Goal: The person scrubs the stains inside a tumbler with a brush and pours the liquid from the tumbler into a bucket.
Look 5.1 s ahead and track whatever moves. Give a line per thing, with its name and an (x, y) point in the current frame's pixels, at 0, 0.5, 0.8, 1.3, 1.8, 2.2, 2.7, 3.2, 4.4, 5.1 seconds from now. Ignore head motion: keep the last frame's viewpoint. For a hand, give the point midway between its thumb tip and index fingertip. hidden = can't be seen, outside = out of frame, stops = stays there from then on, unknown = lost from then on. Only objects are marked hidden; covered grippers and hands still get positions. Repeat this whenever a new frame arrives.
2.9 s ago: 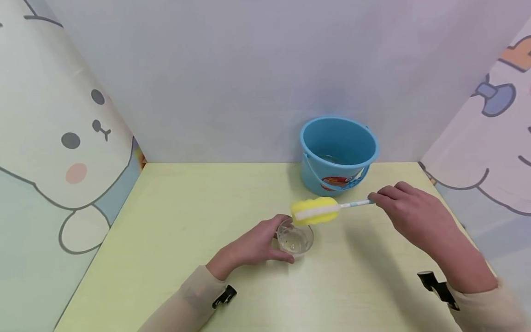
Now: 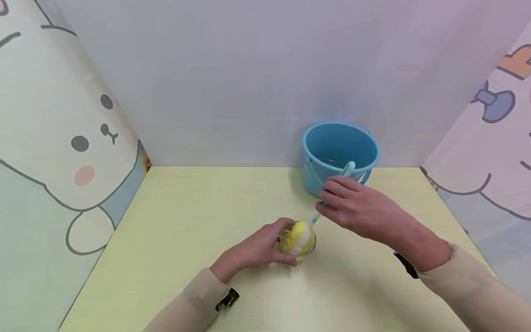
yellow sponge brush with teal handle: (317, 215) (320, 214) (319, 212) (306, 219) (304, 219) (312, 212) (318, 210) (311, 218) (309, 214) (307, 216)
right hand: (332, 209) (337, 206) (335, 202) (320, 207) (317, 206) (325, 199) (331, 200) (324, 209) (326, 201) (322, 201)

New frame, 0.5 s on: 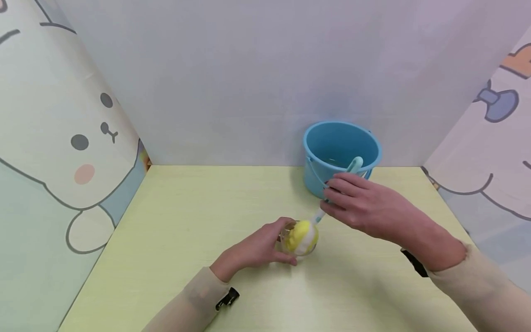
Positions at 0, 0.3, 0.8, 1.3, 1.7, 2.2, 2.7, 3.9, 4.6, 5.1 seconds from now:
yellow sponge brush with teal handle: (321, 214) (319, 212) (307, 218) (305, 219) (313, 212) (319, 210) (312, 217) (310, 214) (308, 216) (307, 220)
right hand: (337, 206) (336, 202) (321, 206) (318, 206) (325, 199) (331, 200) (325, 209) (326, 201) (322, 201) (321, 207)

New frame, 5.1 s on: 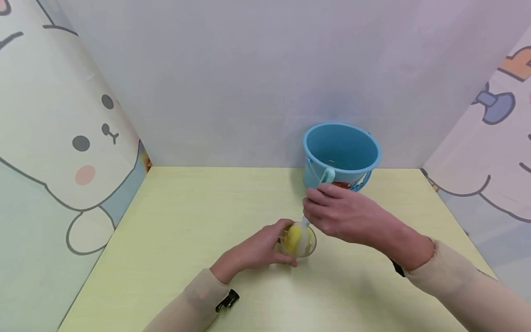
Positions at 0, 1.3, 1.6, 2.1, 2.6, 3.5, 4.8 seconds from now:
yellow sponge brush with teal handle: (306, 220) (314, 216) (307, 222) (305, 223) (312, 213) (328, 210) (331, 212)
right hand: (320, 208) (328, 207) (320, 214) (319, 213) (325, 209) (343, 207) (345, 212)

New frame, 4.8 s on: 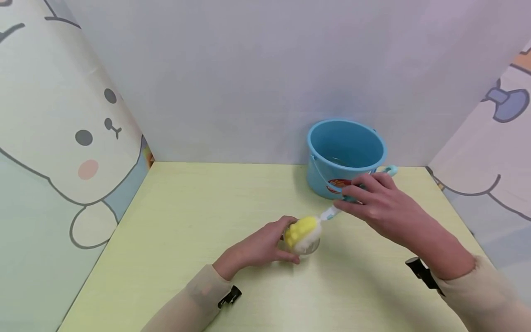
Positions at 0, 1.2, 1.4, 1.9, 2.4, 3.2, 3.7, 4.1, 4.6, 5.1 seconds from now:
yellow sponge brush with teal handle: (335, 210) (346, 205) (347, 208) (341, 215) (336, 213) (332, 210) (334, 206) (343, 206) (353, 207) (360, 207)
right hand: (349, 211) (364, 207) (362, 206) (352, 215) (343, 215) (342, 212) (348, 208) (358, 208) (369, 210) (379, 209)

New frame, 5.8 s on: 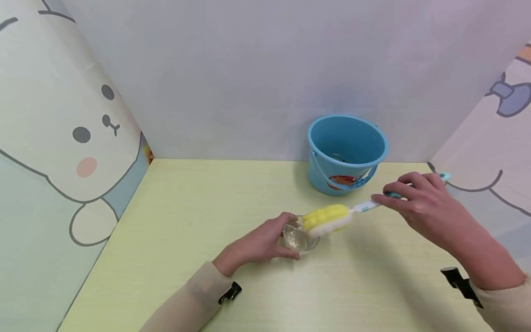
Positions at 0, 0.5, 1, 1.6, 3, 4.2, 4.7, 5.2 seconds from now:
yellow sponge brush with teal handle: (371, 205) (376, 205) (376, 206) (376, 202) (358, 217) (357, 222) stops
right hand: (392, 206) (398, 209) (392, 208) (394, 206) (371, 224) (372, 231) (376, 218) (388, 189)

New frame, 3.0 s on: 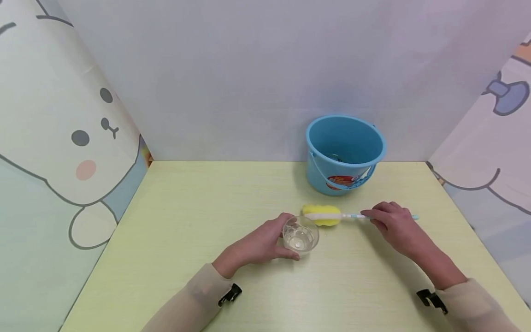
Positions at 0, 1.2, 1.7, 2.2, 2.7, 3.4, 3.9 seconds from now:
right hand: (370, 223) (371, 231) (375, 217) (386, 188) (394, 161) (394, 137) (386, 133)

